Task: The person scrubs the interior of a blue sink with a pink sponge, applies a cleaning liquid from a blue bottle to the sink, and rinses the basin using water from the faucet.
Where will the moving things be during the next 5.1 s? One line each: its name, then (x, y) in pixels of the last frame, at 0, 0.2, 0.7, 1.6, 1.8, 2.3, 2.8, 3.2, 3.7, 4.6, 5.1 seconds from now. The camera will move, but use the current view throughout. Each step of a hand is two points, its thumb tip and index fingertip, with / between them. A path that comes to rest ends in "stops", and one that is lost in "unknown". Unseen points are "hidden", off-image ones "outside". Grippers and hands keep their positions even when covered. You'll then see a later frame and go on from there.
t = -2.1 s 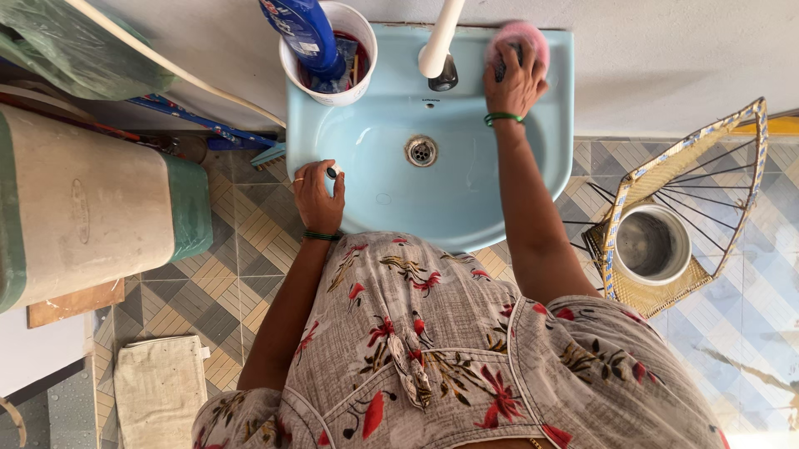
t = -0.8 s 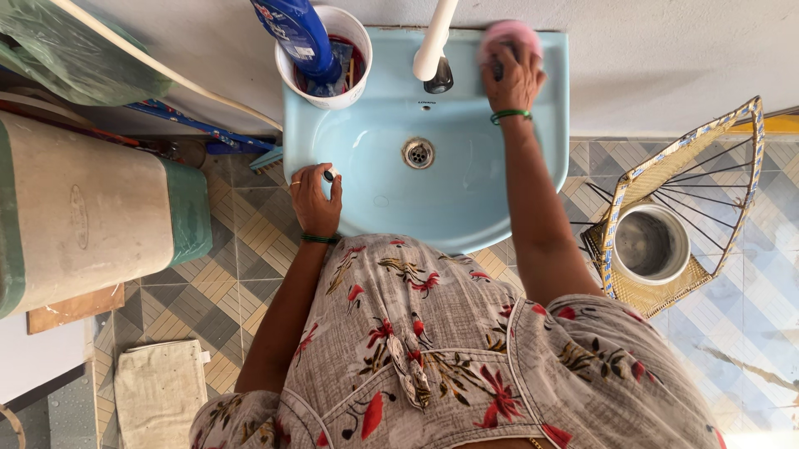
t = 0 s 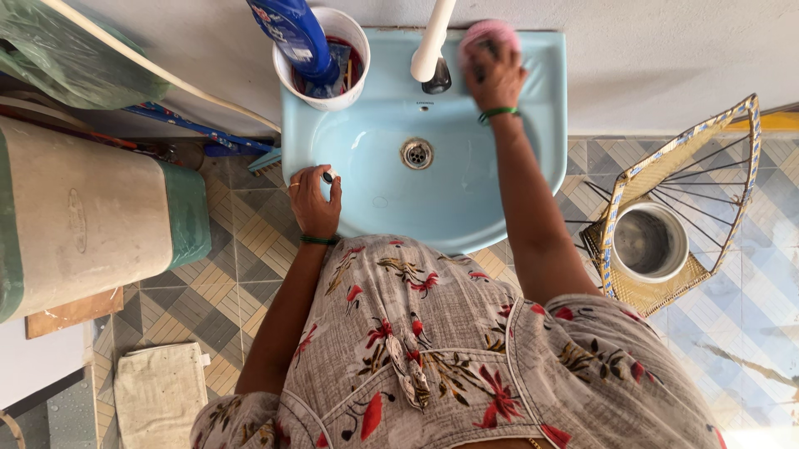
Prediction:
pink sponge with dark scrubber: (489, 47) (468, 61) (503, 49) (499, 56) (502, 52) (513, 56) (476, 67) (490, 61) (499, 53) (487, 66) (497, 57)
right hand: (465, 67)/(470, 49) (457, 96)/(454, 75) (481, 71)/(484, 53) (473, 78)/(479, 57) (480, 74)/(485, 56) (488, 76)/(497, 55) (463, 99)/(463, 82) (476, 89)/(477, 70) (475, 74)/(480, 57) (471, 96)/(473, 71) (474, 80)/(481, 58)

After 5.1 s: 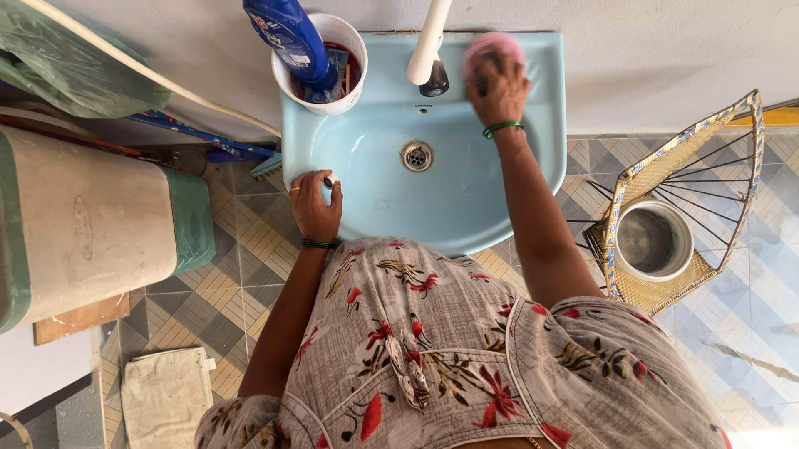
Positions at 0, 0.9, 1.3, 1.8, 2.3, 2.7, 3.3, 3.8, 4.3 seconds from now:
pink sponge with dark scrubber: (493, 59) (494, 51) (492, 51) (478, 71) (507, 69) (518, 59) (479, 65) (520, 55) (483, 64)
right hand: (470, 82)/(477, 59) (472, 76)/(475, 57) (471, 70)/(473, 53) (465, 100)/(463, 86) (484, 95)/(490, 75) (496, 72)/(501, 57) (463, 92)/(465, 72) (495, 66)/(502, 52) (465, 93)/(471, 78)

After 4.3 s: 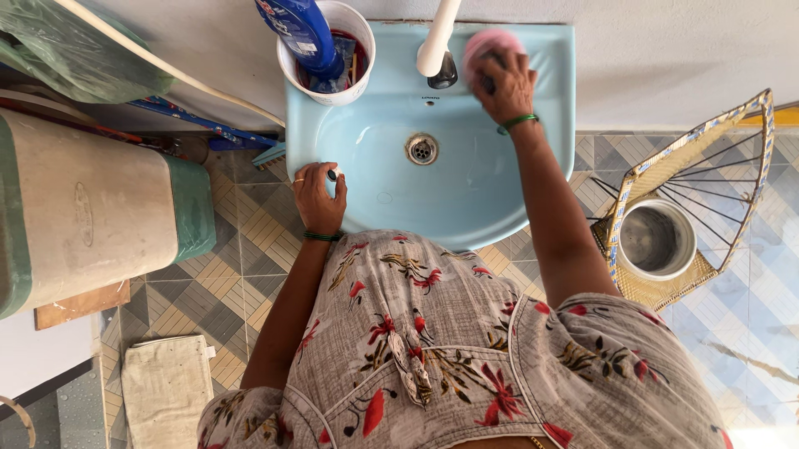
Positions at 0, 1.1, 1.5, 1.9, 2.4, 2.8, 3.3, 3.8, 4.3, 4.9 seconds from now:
pink sponge with dark scrubber: (492, 56) (482, 55) (504, 51) (514, 47) (480, 55) (480, 56) (509, 45) (475, 52) (505, 45) (489, 49)
right hand: (473, 86)/(479, 70) (471, 84)/(473, 65) (483, 73)/(489, 56) (490, 70)/(496, 49) (462, 87)/(463, 68) (466, 86)/(466, 68) (484, 66)/(489, 46) (461, 85)/(461, 68) (481, 66)/(485, 47) (469, 73)/(471, 56)

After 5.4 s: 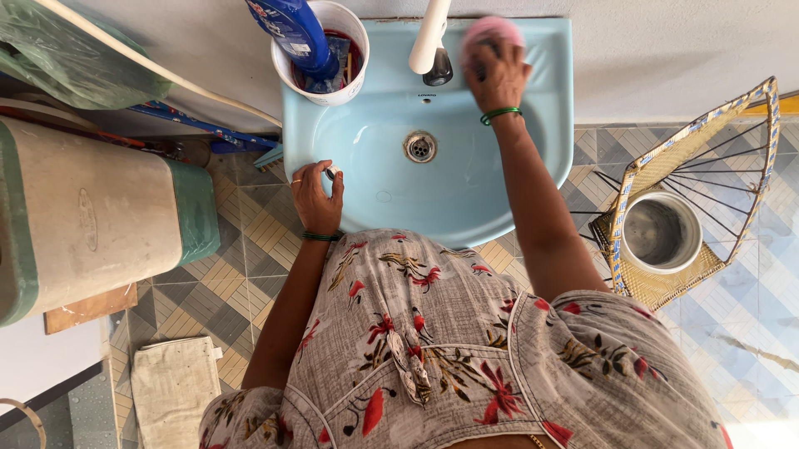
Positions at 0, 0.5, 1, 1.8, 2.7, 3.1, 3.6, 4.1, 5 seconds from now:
pink sponge with dark scrubber: (492, 45) (493, 49) (487, 38) (531, 50) (479, 62) (445, 62) (446, 61) (442, 65) (443, 68)
right hand: (467, 68)/(473, 52) (472, 75)/(476, 57) (462, 59)/(466, 32) (501, 63)/(511, 44) (462, 68)/(466, 54) (421, 75)/(431, 55) (422, 87)/(429, 66) (424, 85)/(431, 67) (431, 89)/(436, 72)

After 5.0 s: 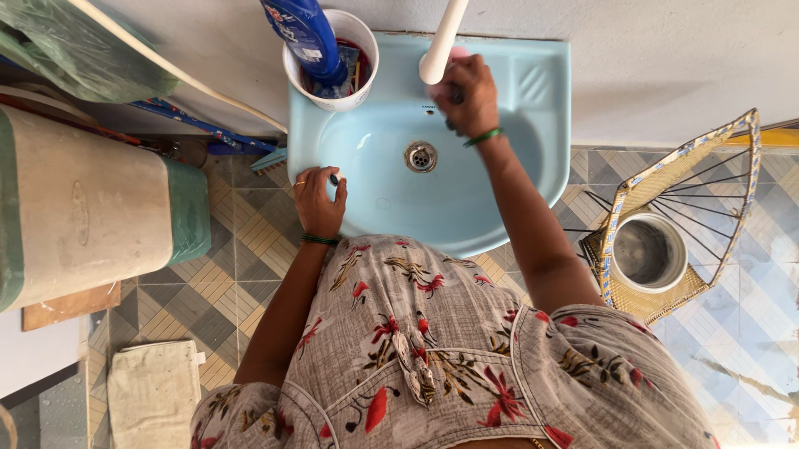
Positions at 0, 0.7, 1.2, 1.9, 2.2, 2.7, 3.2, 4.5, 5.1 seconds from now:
right hand: (439, 96)/(445, 80) (453, 68)/(460, 64) (444, 67)/(454, 59) (449, 71)/(460, 69) (436, 82)/(453, 71) (433, 84)/(450, 66) (439, 83)/(450, 75) (439, 87)/(447, 70) (434, 88)/(448, 67)

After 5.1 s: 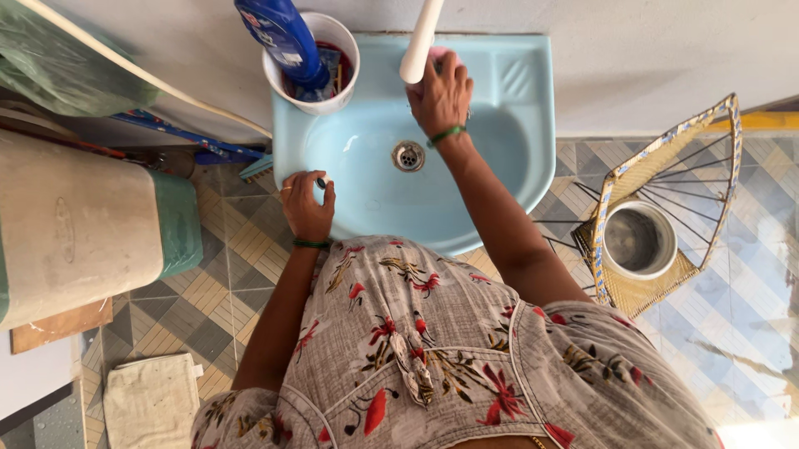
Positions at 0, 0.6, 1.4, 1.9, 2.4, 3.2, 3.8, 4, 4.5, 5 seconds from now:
pink sponge with dark scrubber: (439, 70) (521, 51) (499, 56) (519, 63) (469, 69) (473, 83) (484, 74) (490, 68) (469, 82) (495, 65)
right hand: (418, 85)/(430, 63) (506, 47)/(514, 38) (478, 61)/(488, 48) (498, 65)/(504, 59) (458, 78)/(463, 65) (460, 104)/(461, 87) (474, 85)/(480, 72) (472, 81)/(476, 67) (456, 103)/(457, 86) (471, 75)/(477, 64)

